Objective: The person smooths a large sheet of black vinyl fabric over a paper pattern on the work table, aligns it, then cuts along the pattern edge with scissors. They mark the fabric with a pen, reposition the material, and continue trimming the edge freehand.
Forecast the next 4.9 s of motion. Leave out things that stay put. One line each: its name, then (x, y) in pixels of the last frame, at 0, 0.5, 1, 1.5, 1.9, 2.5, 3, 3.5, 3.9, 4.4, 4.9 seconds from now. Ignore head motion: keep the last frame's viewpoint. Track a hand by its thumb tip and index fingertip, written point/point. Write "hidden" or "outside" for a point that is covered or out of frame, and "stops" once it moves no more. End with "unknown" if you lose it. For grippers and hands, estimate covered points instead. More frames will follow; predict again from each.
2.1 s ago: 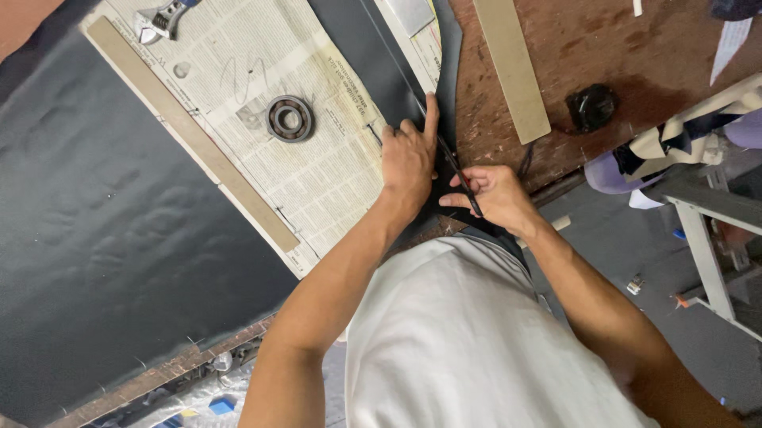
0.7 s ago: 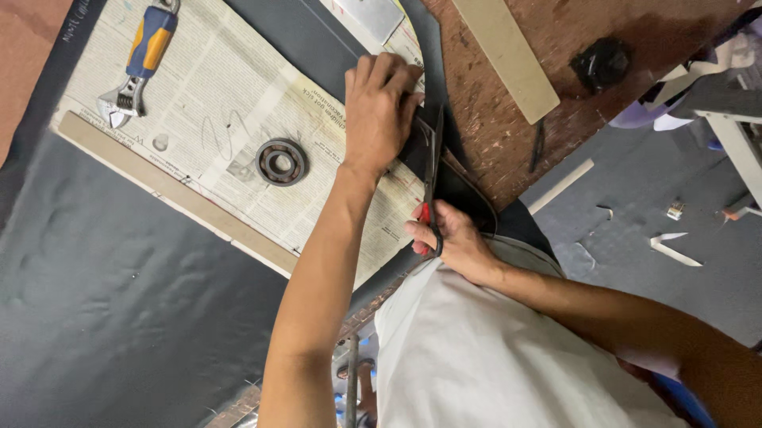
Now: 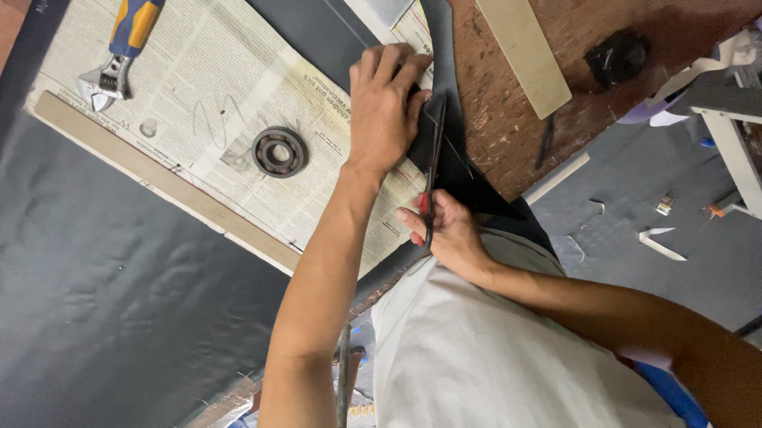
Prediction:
red and black handled scissors: (433, 174) (433, 175) (434, 175) (434, 170) (437, 164) (443, 150) (447, 142) (452, 131) (454, 118) (458, 102) (463, 83)
curved piece of black vinyl: (443, 69) (443, 68) (444, 68) (444, 68) (444, 65) (444, 57) (442, 54) (441, 51) (440, 51) (440, 47) (439, 37)
right hand: (401, 216)/(415, 211) (399, 215)/(415, 211) (402, 217)/(417, 216) (401, 213)/(418, 210) (406, 208)/(423, 207) (416, 197)/(428, 194) (420, 188)/(432, 184) (426, 177)/(439, 173) (432, 170)/(445, 165) (440, 157)/(451, 150) (450, 141)/(463, 133)

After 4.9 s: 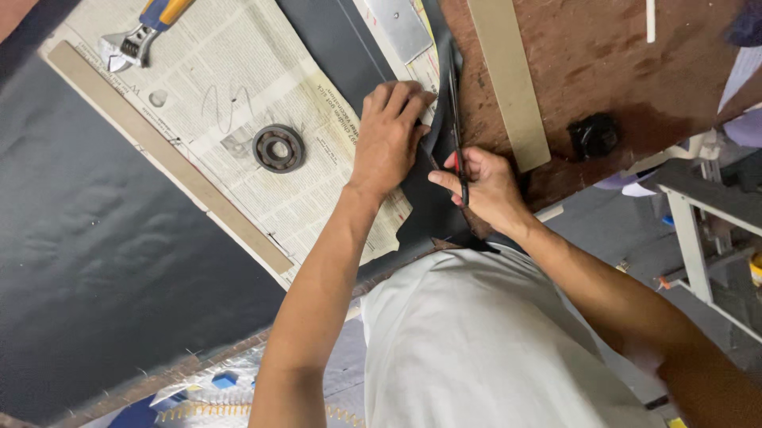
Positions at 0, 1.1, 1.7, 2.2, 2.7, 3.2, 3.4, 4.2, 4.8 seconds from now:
red and black handled scissors: (457, 128) (472, 101) (472, 88) (474, 83) (473, 75) (469, 65) (469, 63) (467, 49) (465, 40)
curved piece of black vinyl: (444, 86) (454, 69) (452, 65) (454, 61) stops
right hand: (436, 177)/(448, 172) (454, 154)/(468, 145) (456, 143)/(469, 132) (457, 138)/(471, 126) (457, 131)/(471, 119) (456, 121)/(469, 109) (456, 121)/(470, 109) (453, 108)/(467, 97) (452, 100)/(466, 90)

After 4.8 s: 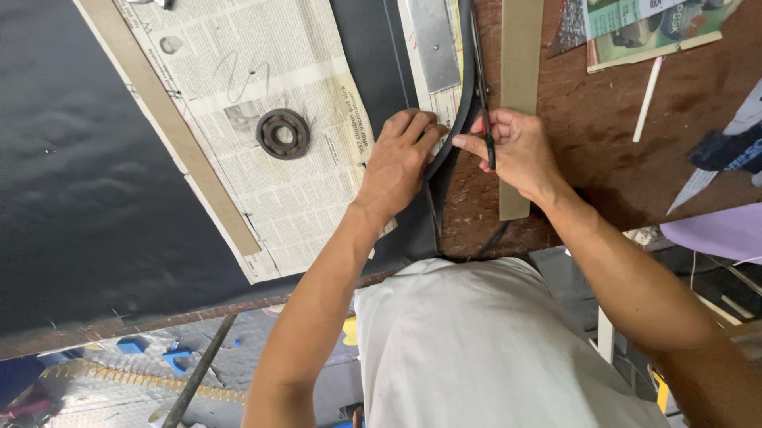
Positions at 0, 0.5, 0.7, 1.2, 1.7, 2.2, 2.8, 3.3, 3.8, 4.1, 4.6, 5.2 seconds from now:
red and black handled scissors: (483, 92) (481, 90) (482, 92) (483, 95) (485, 84) (486, 67) (488, 55) (488, 41) (492, 34) (493, 20) outside outside
curved piece of black vinyl: (467, 101) (474, 61) stops
left hand: (430, 155)/(445, 126) outside outside outside outside outside outside outside outside outside outside outside
right hand: (458, 141)/(471, 135) (458, 142)/(472, 135) (457, 144)/(472, 137) (459, 147)/(473, 137) (460, 137)/(477, 130) (463, 125)/(480, 115) (465, 113)/(482, 104) (465, 104)/(482, 92) (471, 96)/(485, 84) (474, 86)/(488, 75) (479, 69)/(489, 56) (492, 56)/(503, 38)

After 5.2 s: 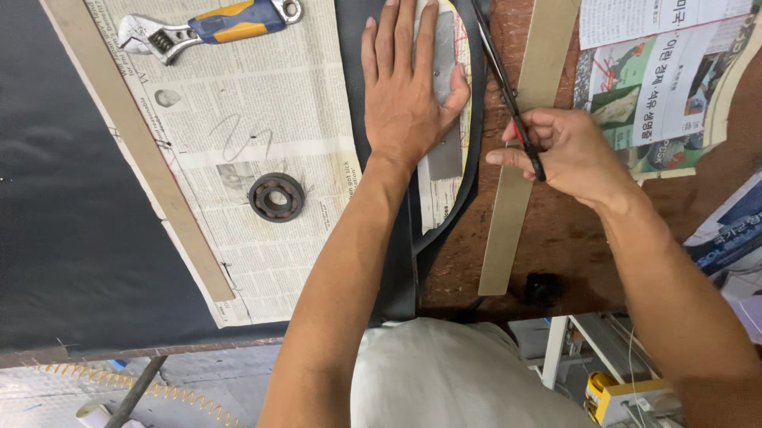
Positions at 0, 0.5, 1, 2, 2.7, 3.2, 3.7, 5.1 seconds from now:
red and black handled scissors: (507, 95) (504, 120) (503, 112) (525, 88) (527, 55) (530, 35) (530, 20) (523, 14)
right hand: (493, 161)/(505, 143) (484, 182)/(496, 162) (480, 174)/(494, 157) (519, 151)/(526, 130) (537, 121)/(541, 98) (545, 106)/(546, 82) (552, 88)/(553, 62) (536, 87)/(550, 61)

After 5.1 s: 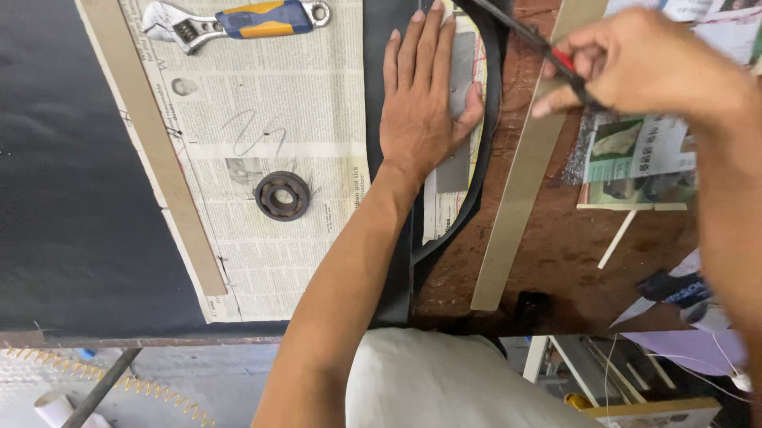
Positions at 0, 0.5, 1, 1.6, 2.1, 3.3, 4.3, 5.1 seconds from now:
red and black handled scissors: (538, 43) (576, 235) (479, 290) (424, 307) (410, 288) (411, 273) (412, 237) (411, 210)
left hand: (473, 86)/(445, 20) (437, 105)/(444, 17) (425, 115)/(426, 63) (386, 257)/(378, 217) (386, 266)/(378, 217) stops
right hand: (545, 113)/(559, 89) (551, 281)/(553, 260) (466, 333)/(471, 313) (412, 339)/(417, 323) (387, 316)/(399, 305) (387, 295)/(401, 286) (390, 259)/(400, 251) (388, 232)/(400, 227)

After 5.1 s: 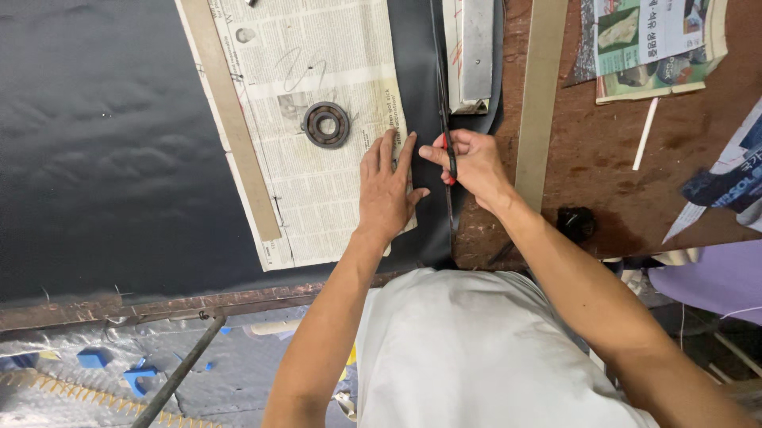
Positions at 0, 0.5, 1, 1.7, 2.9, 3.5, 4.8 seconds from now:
red and black handled scissors: (444, 117) (443, 92) (442, 61) (438, 29) (554, 94) (601, 136) (601, 136)
small curved newspaper pattern: (462, 59) (462, 59) (462, 59) (462, 59) (462, 59) (462, 59) (491, 13)
left hand: (425, 195)/(412, 135) (425, 195)/(411, 134) (425, 194)/(411, 132) (425, 194)/(411, 132) (447, 153)/(431, 101) (463, 171)/(467, 127) (429, 49)/(442, 28)
right hand: (425, 152)/(435, 152) (424, 129)/(434, 131) (421, 99)/(431, 104) (418, 65)/(429, 71) (527, 149)/(550, 123) (508, 99)/(530, 71) (640, 140)/(659, 119)

